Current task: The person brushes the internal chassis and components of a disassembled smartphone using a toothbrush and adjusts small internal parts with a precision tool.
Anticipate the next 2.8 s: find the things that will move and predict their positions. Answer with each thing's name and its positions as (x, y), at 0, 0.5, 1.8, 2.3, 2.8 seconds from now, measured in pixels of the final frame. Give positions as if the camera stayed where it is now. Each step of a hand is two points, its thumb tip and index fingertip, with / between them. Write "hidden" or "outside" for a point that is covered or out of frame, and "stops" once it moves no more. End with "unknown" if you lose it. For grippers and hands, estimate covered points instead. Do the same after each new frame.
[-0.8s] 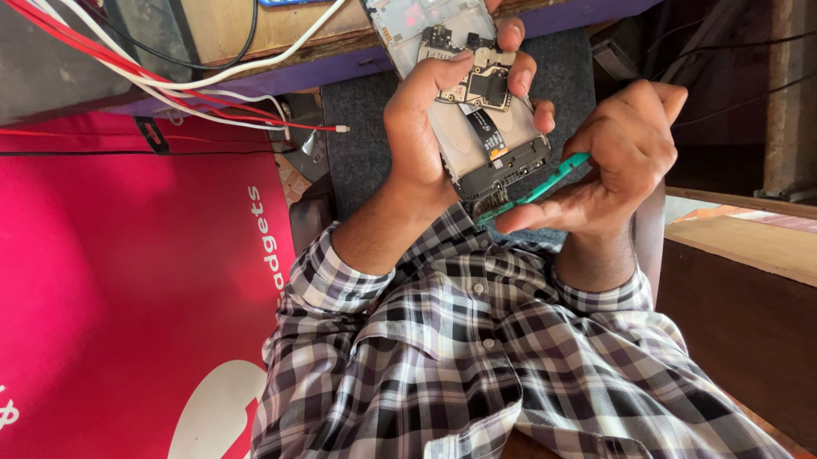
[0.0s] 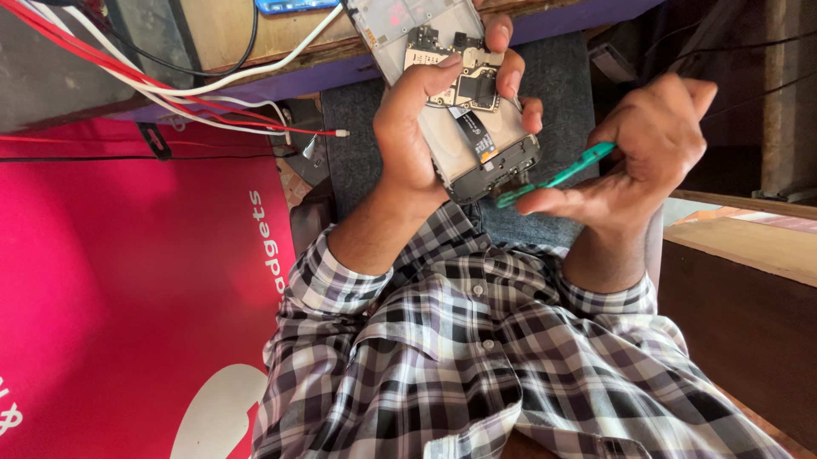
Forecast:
disassembled smartphone chassis: (447, 84) (443, 84) (514, 92) (533, 105) (539, 124)
green toothbrush: (562, 175) (559, 178) (627, 111) (629, 127) (625, 114)
phone circuit board: (460, 73) (462, 77) (527, 107) (528, 121) (532, 139)
left hand: (449, 70)/(480, 31) (465, 84)/(506, 39) (539, 114)/(561, 28) (540, 136)/(570, 82) (543, 152)/(573, 111)
right hand: (511, 218)/(608, 161) (541, 200)/(609, 160) (589, 138)/(678, 117) (585, 158)/(685, 129) (574, 149)/(680, 122)

